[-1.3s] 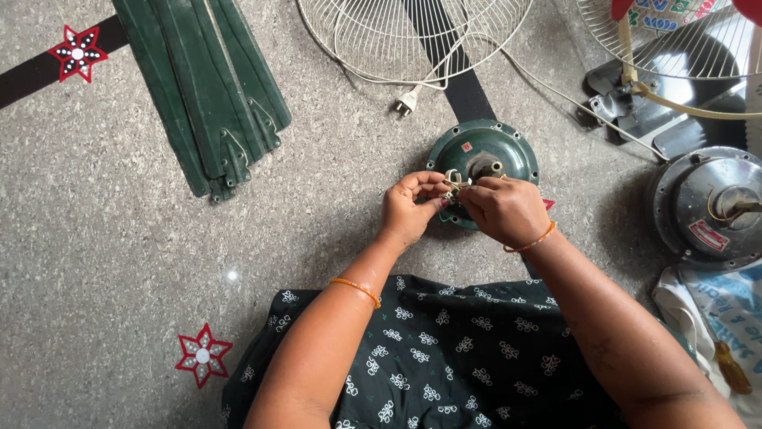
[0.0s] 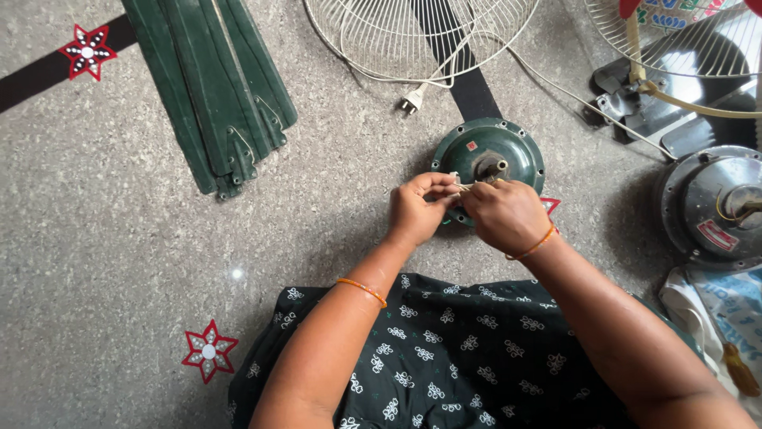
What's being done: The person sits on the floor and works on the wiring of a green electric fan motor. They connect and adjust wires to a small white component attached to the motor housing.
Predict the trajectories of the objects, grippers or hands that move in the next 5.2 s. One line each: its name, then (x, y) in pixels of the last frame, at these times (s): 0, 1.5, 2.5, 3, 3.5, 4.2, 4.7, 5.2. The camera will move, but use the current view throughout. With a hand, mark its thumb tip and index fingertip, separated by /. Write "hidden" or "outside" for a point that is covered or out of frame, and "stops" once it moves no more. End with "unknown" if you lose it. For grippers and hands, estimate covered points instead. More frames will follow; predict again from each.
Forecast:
white terminal block with wires: (458, 193) (462, 211) (462, 206) (459, 207) (461, 204) (461, 205) stops
left hand: (455, 197)/(455, 182) (461, 215)/(458, 198) (461, 208)/(467, 196) (459, 210)/(466, 195) (458, 210)/(465, 194) (458, 210)/(466, 195) (460, 214)/(468, 197) (463, 216)/(468, 200)
right hand: (474, 210)/(470, 203) (478, 209)/(472, 204) (535, 179)/(545, 168) (483, 207)/(498, 191) (472, 203)/(484, 193) (474, 205)/(487, 195) (471, 206)/(483, 198) (471, 212)/(482, 207)

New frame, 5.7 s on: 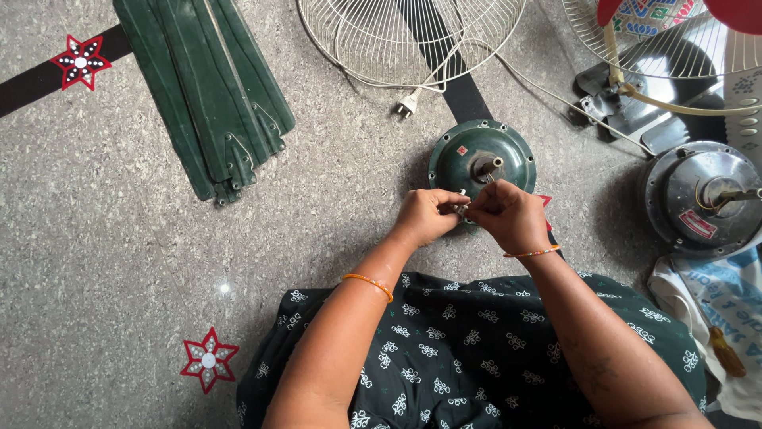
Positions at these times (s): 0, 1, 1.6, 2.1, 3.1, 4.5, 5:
white terminal block with wires: (463, 211) (463, 210) (462, 205) (459, 198) (450, 193) stops
small orange tester screwdriver: (531, 234) (531, 234) (531, 234) (516, 222) (481, 192) stops
left hand: (459, 215)/(466, 199) (461, 212)/(466, 199) (458, 211)/(463, 194) (456, 203)/(460, 186) (449, 198)/(450, 184) stops
right hand: (469, 213)/(479, 207) (468, 210)/(481, 204) (546, 184)/(555, 179) (531, 212)/(561, 212) (487, 189)/(495, 184) (480, 194)/(488, 181) (479, 201)/(480, 191)

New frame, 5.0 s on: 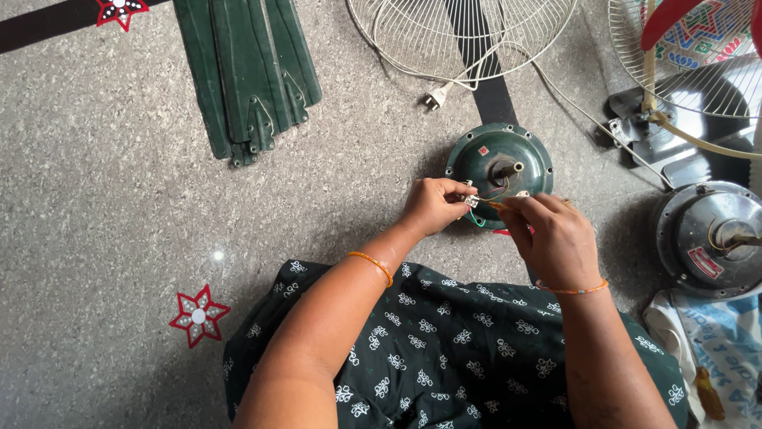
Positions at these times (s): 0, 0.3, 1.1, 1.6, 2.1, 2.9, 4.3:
right hand: (503, 212)/(506, 203) (502, 210)/(509, 202) (515, 210)/(517, 196) (505, 203)/(513, 200) (508, 207)/(518, 200) (518, 198)/(528, 194) (497, 214)/(504, 203)

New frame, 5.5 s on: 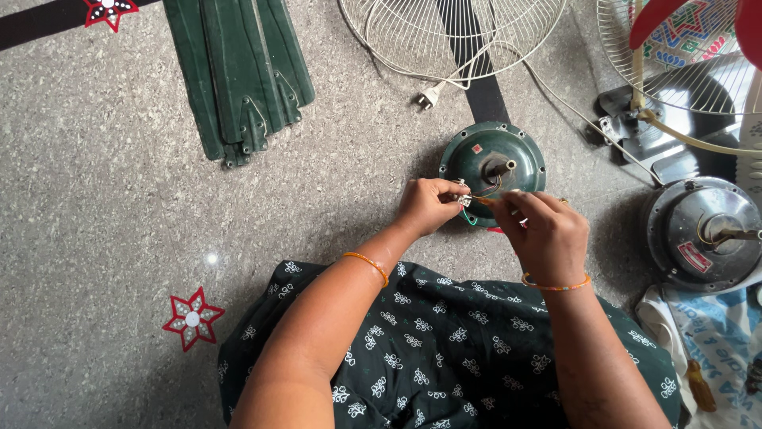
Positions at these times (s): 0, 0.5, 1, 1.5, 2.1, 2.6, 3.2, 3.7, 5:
small orange tester screwdriver: (491, 203) (490, 206) (494, 207) (495, 202) (492, 206) (494, 208) (487, 205) (510, 196) (489, 204)
right hand: (495, 203)/(505, 200) (491, 210)/(504, 204) (498, 214)/(504, 202) (500, 203)/(510, 194) (497, 208)/(515, 212) (493, 218)/(500, 201) (492, 205)/(511, 217) (512, 205)/(519, 188) (493, 214)/(494, 203)

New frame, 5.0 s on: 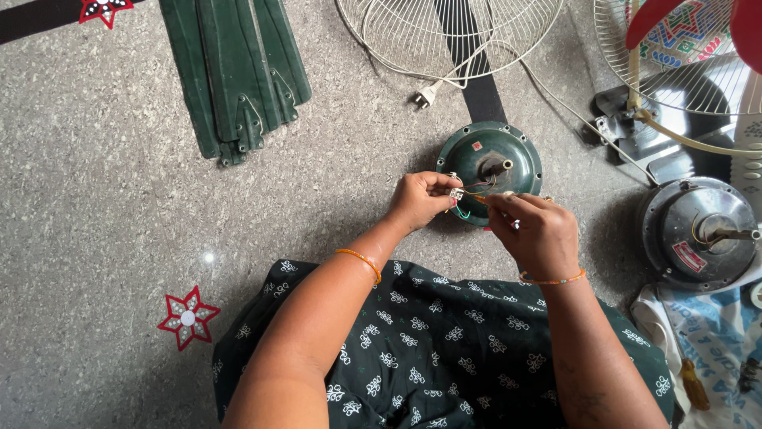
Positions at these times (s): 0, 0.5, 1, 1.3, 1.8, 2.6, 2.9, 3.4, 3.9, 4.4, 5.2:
small orange tester screwdriver: (486, 200) (482, 202) (479, 199) (481, 198) (480, 202) (484, 199) (482, 203) (481, 211) (475, 211) (502, 204) (502, 182)
left hand: (455, 201)/(459, 187) (456, 201)/(460, 188) (457, 199)/(461, 186) (458, 199)/(462, 186) (456, 199)/(460, 186) (453, 193)/(458, 179) (452, 193)/(458, 175) (443, 189)/(447, 170) (445, 186)/(450, 167) (445, 186)/(446, 170) (459, 208)/(439, 182)
right hand: (490, 210)/(490, 199) (485, 209)/(492, 200) (478, 199)/(505, 219) (479, 201)/(487, 197) (482, 210)/(488, 205) (486, 205)/(493, 198) (486, 210)/(491, 206) (479, 213)/(498, 225) (480, 212)/(492, 224) (501, 210)/(501, 199) (510, 184)/(510, 176)

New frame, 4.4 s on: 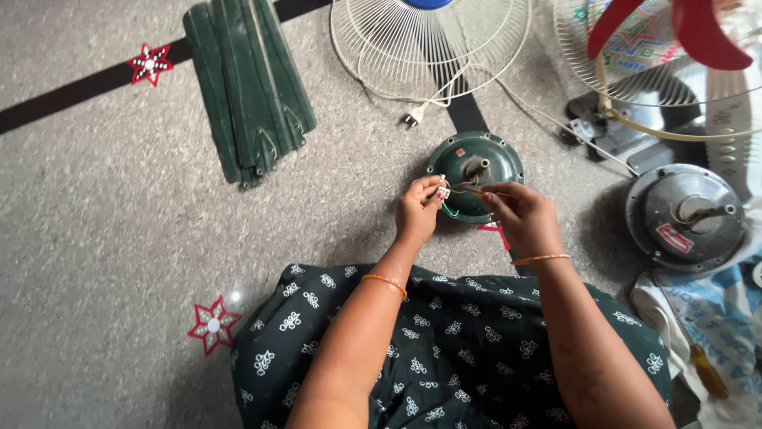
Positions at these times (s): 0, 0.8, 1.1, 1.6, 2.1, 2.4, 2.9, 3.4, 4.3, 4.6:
small orange tester screwdriver: (488, 194) (485, 177) (471, 182) (465, 185) (465, 187) (462, 189) (461, 188) (459, 191) (463, 191) (465, 185)
left hand: (443, 193)/(441, 179) (455, 207)/(433, 186) (446, 199)/(435, 185) (440, 195)/(433, 181) (441, 194)/(435, 181) (440, 193)/(436, 181) (439, 194)/(437, 180) (439, 195)/(436, 182) (444, 199)/(441, 187) (444, 198)/(440, 185)
right hand: (488, 199)/(487, 190) (492, 176)/(492, 171) (476, 187)/(478, 178) (469, 192)/(473, 181) (467, 195)/(470, 181) (466, 196)/(467, 183) (464, 195)/(465, 181) (463, 199)/(466, 191) (464, 190)/(488, 202) (467, 188)/(469, 179)

